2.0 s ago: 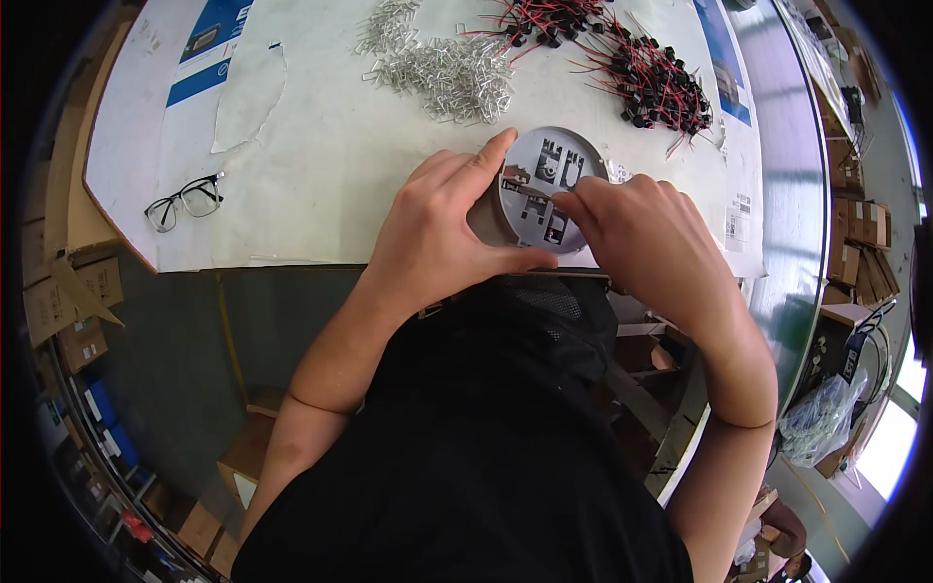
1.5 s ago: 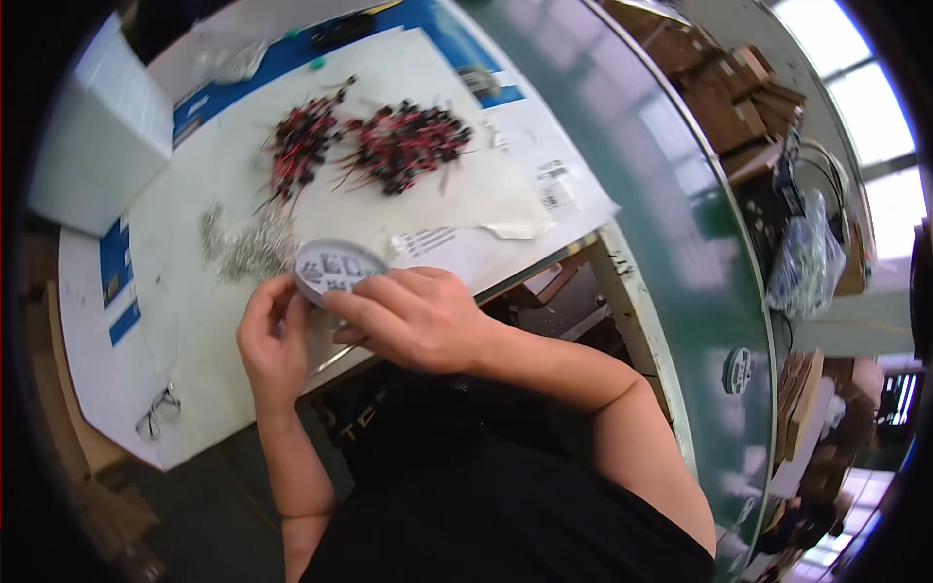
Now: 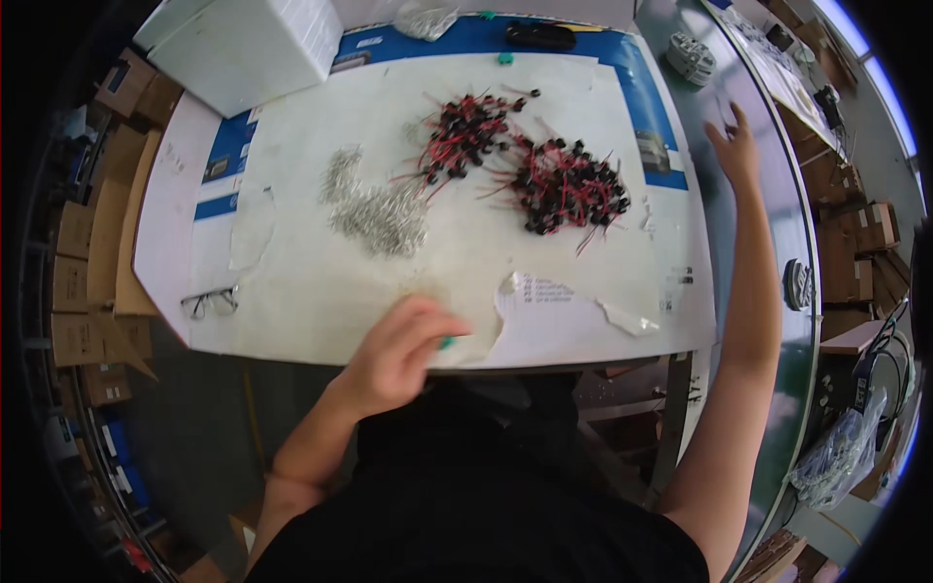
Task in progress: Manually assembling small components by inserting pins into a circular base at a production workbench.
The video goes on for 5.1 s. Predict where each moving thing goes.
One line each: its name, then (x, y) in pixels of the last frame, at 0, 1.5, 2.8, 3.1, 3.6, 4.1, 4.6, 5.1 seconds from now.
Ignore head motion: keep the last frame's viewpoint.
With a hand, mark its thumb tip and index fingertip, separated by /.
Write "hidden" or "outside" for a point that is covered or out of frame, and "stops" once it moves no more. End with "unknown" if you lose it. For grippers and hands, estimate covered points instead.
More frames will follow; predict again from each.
round grey plastic base: (692, 54) (692, 54) (692, 54) (692, 54) (630, 107) (565, 195) (487, 315) (473, 314)
round grey plastic base: (726, 539) (726, 539) (765, 494) (740, 534) stops
flat-blade screwdriver: hidden hidden hidden hidden hidden hidden (654, 206) (618, 225)
small green block: (446, 343) (387, 291) (440, 324) (443, 341) (426, 331) (403, 327) (421, 301) (451, 272)
left hand: (432, 341)/(462, 334) (373, 283)/(393, 265) (432, 312)/(457, 308) (431, 330)/(452, 325) (418, 323)/(431, 316) (398, 319)/(407, 307) (437, 344)/(433, 300) (486, 361)/(470, 266)
right hand: (707, 123)/(731, 104) (777, 357)/(799, 358) (754, 492)/(769, 514) (771, 365)/(779, 354) (615, 135)/(659, 93) (592, 250)/(604, 143) (628, 230)/(636, 212) (594, 239)/(605, 222)

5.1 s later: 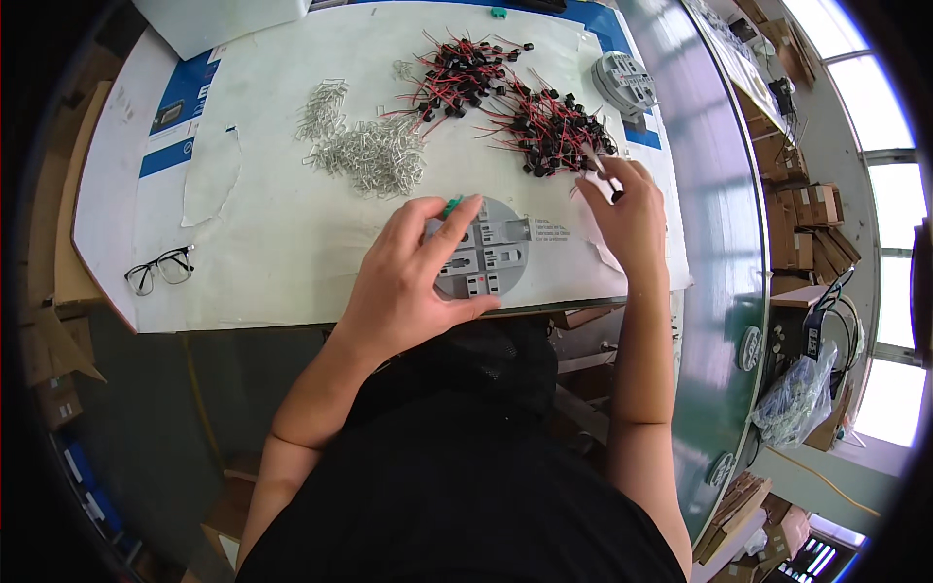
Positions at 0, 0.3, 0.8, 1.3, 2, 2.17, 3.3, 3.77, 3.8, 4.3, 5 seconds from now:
flat-blade screwdriver: (602, 172) (540, 145) (598, 224) (596, 252) (511, 256) (500, 260) (452, 114) (507, 111) (521, 110) (512, 161) (513, 165)
small green block: (452, 207) (443, 195) (423, 172) (437, 183) (451, 195) (454, 198) hidden hidden hidden (437, 201) (438, 203)
black component with red and black wires: hidden hidden (537, 203) (520, 239) (510, 246) (508, 249) stops
U-shaped metal pin: hidden hidden hidden hidden hidden hidden hidden (469, 131) (477, 134) (485, 195) (488, 196)
left hand: (485, 302)/(478, 198) (478, 293)/(465, 187) (470, 232)/(446, 170) (500, 246)/(497, 233) (471, 254)/(465, 232) (479, 249)/(470, 212) (448, 266)/(438, 250) (410, 261)/(402, 251) (412, 258)/(405, 247) (467, 267)/(454, 203) (468, 269)/(457, 202)
right hand: (580, 183)/(589, 168) (537, 169)/(542, 153) (537, 217)/(544, 198) (513, 255)/(521, 234) (520, 261)/(515, 247) (522, 263)/(516, 248) (442, 131)/(443, 122) (479, 141)/(482, 138) (485, 143)/(488, 140) (493, 192)/(506, 194) (495, 194)/(507, 200)

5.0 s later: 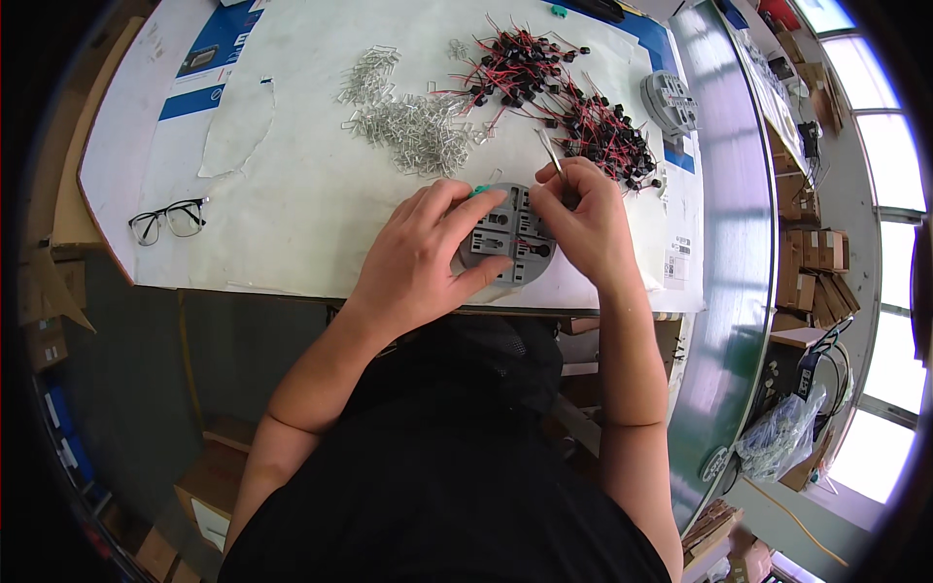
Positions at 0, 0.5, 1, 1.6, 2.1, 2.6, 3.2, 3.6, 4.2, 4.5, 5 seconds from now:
round grey plastic base: (507, 235) (506, 235) (507, 235) (507, 235) (505, 237) (500, 234) (534, 239) (490, 248) (507, 246) stops
flat-blade screwdriver: (558, 166) (563, 169) (541, 159) (551, 164) (565, 159) (579, 154) (655, 182) (574, 205) (503, 251) stops
small green block: (481, 191) (482, 190) (483, 192) (483, 190) (495, 190) (507, 190) (517, 238) (523, 269) hidden hidden hidden
left hand: (500, 263)/(501, 194) (502, 263)/(500, 195) (503, 264)/(501, 197) (504, 264)/(502, 197) (490, 243)/(491, 189) (507, 207)/(511, 182) (528, 290)/(556, 214) (485, 308)/(488, 215) (497, 309)/(486, 182) stops
right hand: (536, 192)/(546, 200) (535, 195)/(545, 199) (534, 191)/(543, 190) (530, 191)/(543, 203) (540, 174)/(540, 194) (564, 169)/(553, 193) (661, 173)/(616, 177) (591, 206)/(577, 223) (523, 259)/(552, 275) stops

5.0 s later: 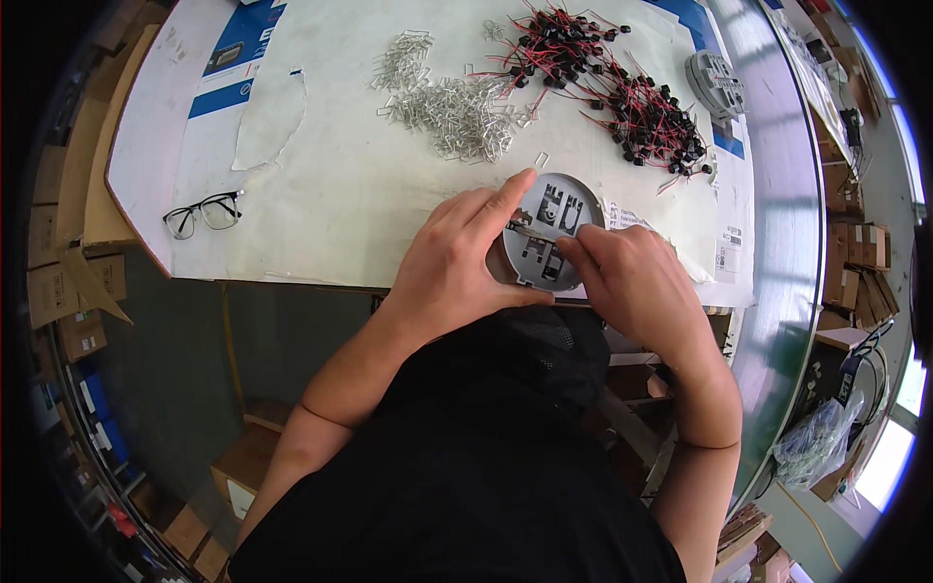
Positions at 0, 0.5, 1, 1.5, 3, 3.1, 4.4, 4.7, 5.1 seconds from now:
round grey plastic base: (554, 232) (551, 230) (553, 232) (559, 236) (817, 299) stops
round grey plastic base: (716, 82) (716, 82) (716, 82) (716, 82) (716, 82) (720, 83) (538, 236) stops
flat-blade screwdriver: (545, 238) (538, 230) (541, 232) (552, 242) (768, 102) (762, 100) (626, 108) (589, 135) (580, 130)
left hand: (543, 298)/(532, 167) (547, 296)/(530, 165) (548, 297)/(532, 166) (500, 274)/(514, 174) (479, 201)/(488, 176) (482, 201)/(491, 176) (531, 292)/(544, 170) (535, 286)/(548, 168) (535, 289)/(539, 167)
right hand: (567, 247)/(594, 265) (566, 243)/(594, 260) (568, 243)/(593, 260) (542, 298)/(567, 252) (736, 103)/(735, 111) (735, 105)/(734, 113) (593, 154)/(602, 146) (572, 184)/(593, 157) (559, 174)/(583, 161)

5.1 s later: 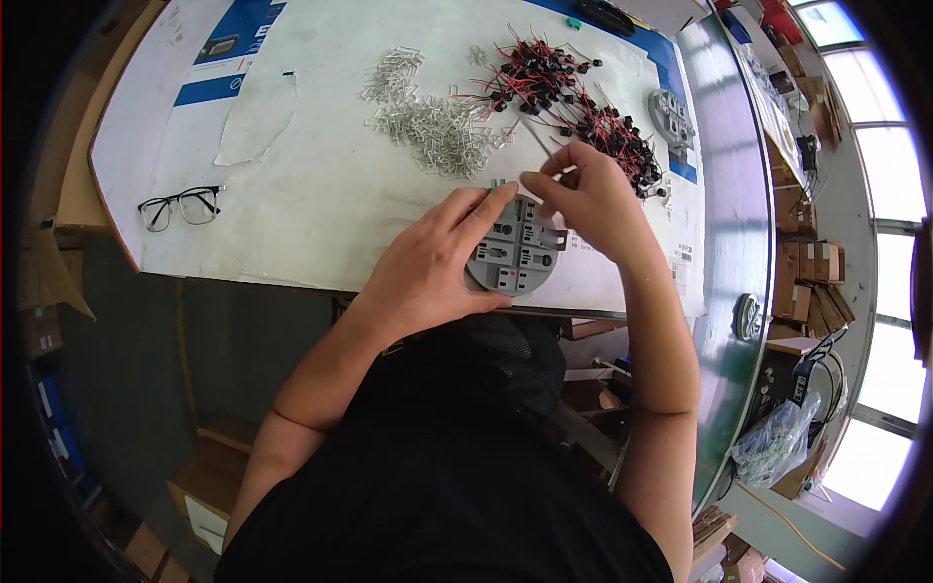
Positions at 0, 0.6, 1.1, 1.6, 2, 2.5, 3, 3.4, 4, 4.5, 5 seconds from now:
flat-blade screwdriver: (550, 154) (605, 175) (641, 183) (674, 209) (623, 265) (610, 266) (557, 237) (543, 242) (629, 258) (641, 249) (676, 246)
small green block: hidden (507, 208) (521, 209) (535, 210) stops
black component with red and black wires: hidden hidden hidden (647, 213) (568, 270) (556, 273) (541, 261) (538, 257) (541, 260) (539, 260) (553, 261)
left hand: (501, 299)/(512, 186) (521, 224)/(509, 183) (517, 225)/(532, 196) (539, 225)/(549, 169) (550, 278)/(552, 258) (537, 278)/(529, 269) (505, 254)/(499, 249) (516, 254)/(509, 239) (520, 257)/(512, 236) (519, 271)/(520, 212) (528, 285)/(557, 185)
right hand: (527, 194)/(550, 183) (575, 186)/(570, 202) (618, 191)/(611, 196) (652, 222)/(656, 213) (567, 284)/(580, 264) (551, 281)/(559, 263) (546, 271)/(556, 252) (549, 267)/(564, 259) (606, 222)/(576, 265) (627, 225)/(587, 269) (688, 231)/(627, 266)

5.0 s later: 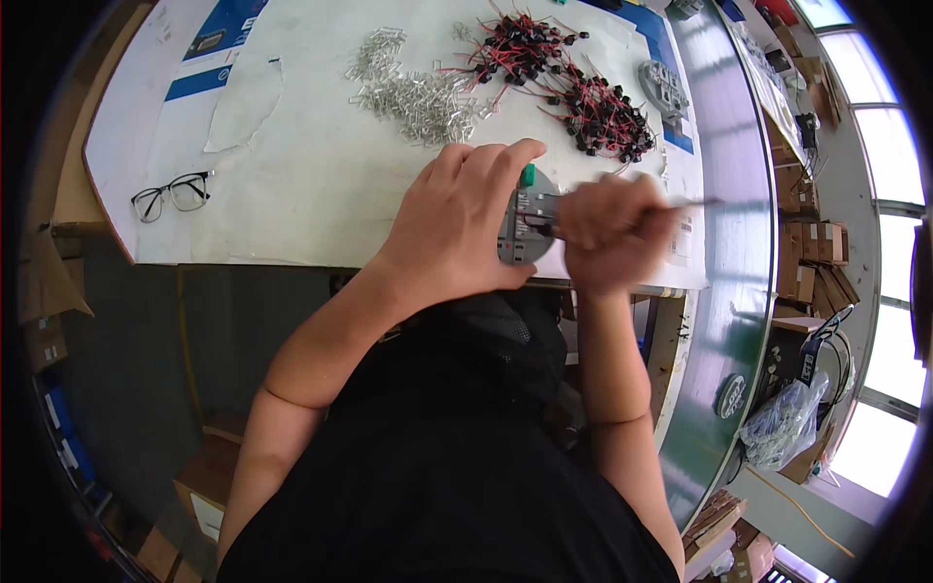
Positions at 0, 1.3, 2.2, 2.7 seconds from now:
round grey plastic base: (513, 214) hidden (534, 212) (535, 212)
flat-blade screwdriver: (671, 206) (523, 215) (514, 210) (517, 204)
right hand: (683, 189)/(621, 229) (548, 224)/(574, 245) (533, 217)/(554, 240) (535, 209)/(560, 238)

